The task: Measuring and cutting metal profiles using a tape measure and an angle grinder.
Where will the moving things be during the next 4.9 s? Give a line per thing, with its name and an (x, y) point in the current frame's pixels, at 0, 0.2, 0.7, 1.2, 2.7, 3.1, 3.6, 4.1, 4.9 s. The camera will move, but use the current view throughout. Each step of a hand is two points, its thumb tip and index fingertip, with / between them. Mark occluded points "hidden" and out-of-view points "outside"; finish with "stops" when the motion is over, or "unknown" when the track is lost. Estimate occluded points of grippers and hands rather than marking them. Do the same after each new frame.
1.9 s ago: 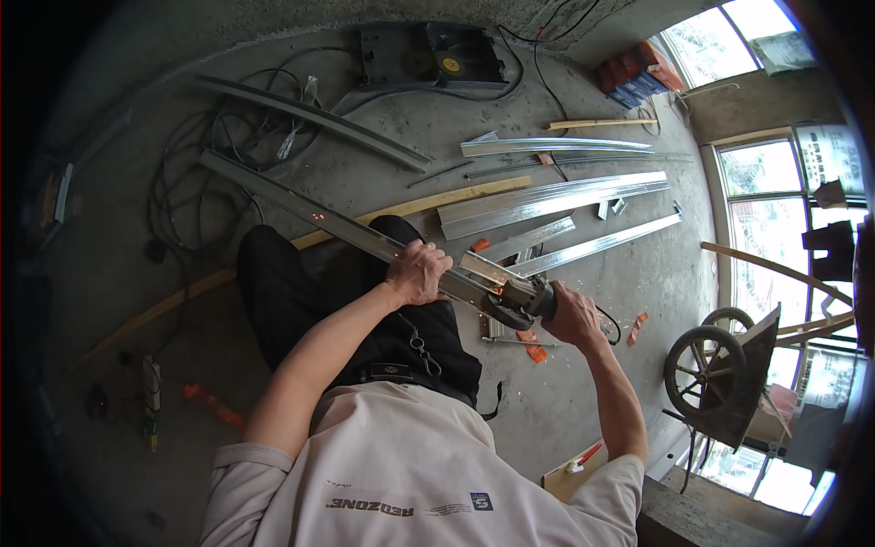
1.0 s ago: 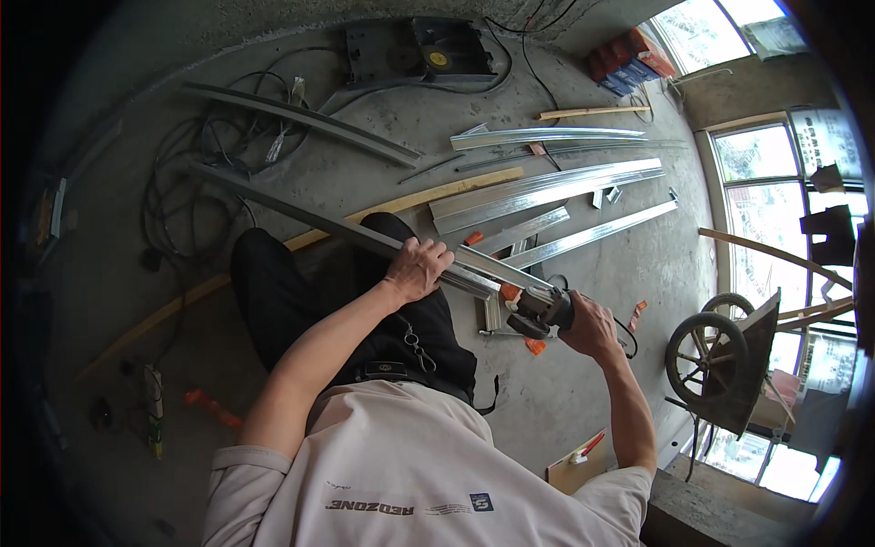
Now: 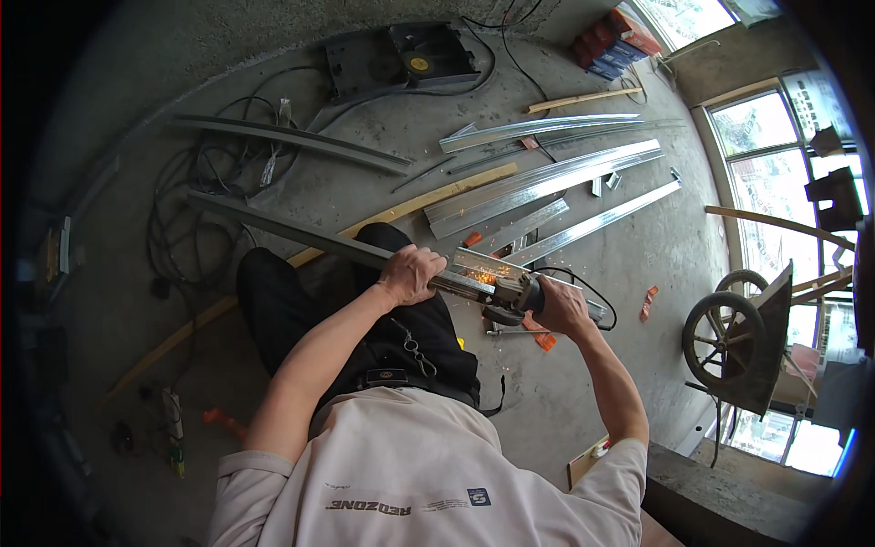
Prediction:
long galvanized metal channel: (339, 245) (338, 247) (337, 247) (336, 241) (312, 226) (336, 227) stops
dark corded angle grinder: (532, 297) (531, 294) (526, 290) (542, 297) (573, 355) (564, 324) (532, 297) (527, 293) (529, 290)
left hand: (434, 286)/(433, 274) (434, 286)/(433, 274) (432, 286)/(432, 274) (425, 286)/(421, 265) (360, 225)/(331, 199) (434, 297)/(422, 267) (438, 296)/(428, 269) stops
right hand: (533, 311)/(539, 286) (535, 308)/(540, 288) (536, 303)/(539, 284) (549, 311)/(554, 290) (562, 370)/(578, 350) (555, 342)/(571, 320) (532, 317)/(543, 291) (530, 313)/(537, 284) (531, 308)/(538, 282)

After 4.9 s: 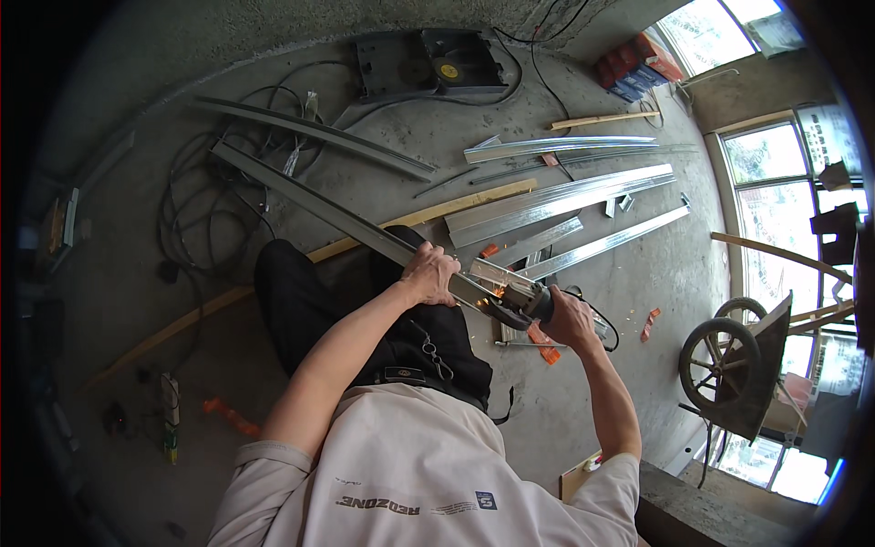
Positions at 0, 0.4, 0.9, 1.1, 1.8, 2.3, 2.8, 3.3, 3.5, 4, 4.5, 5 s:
long galvanized metal channel: (355, 227) (355, 226) (356, 228) (357, 229) (355, 232) (355, 234) (359, 237) (377, 261) (379, 270) (377, 263) (355, 238) (369, 216)
dark corded angle grinder: (541, 304) (539, 302) (555, 318) (548, 325) (535, 312) (530, 310) (550, 323) (493, 269) (475, 261) (474, 258) (544, 331) (508, 389)
left hand: (455, 305)/(448, 276) (454, 305)/(448, 277) (453, 293)/(454, 273) (452, 290)/(453, 273) (452, 292)/(453, 277) (452, 292)/(452, 279) (463, 296)/(460, 284) (469, 336)/(467, 312) (455, 332)/(453, 312) (447, 319)/(445, 303) (360, 233)/(361, 220) (362, 225)/(373, 207)
right hand: (542, 321)/(551, 296) (542, 318)/(550, 296) (556, 334)/(567, 313) (549, 342)/(557, 316) (537, 328)/(543, 302) (534, 324)/(539, 300) (537, 333)/(545, 317) (499, 252)/(481, 258) (479, 243)/(462, 250) (478, 239)/(462, 247) (537, 318)/(534, 313) (517, 372)/(515, 374)

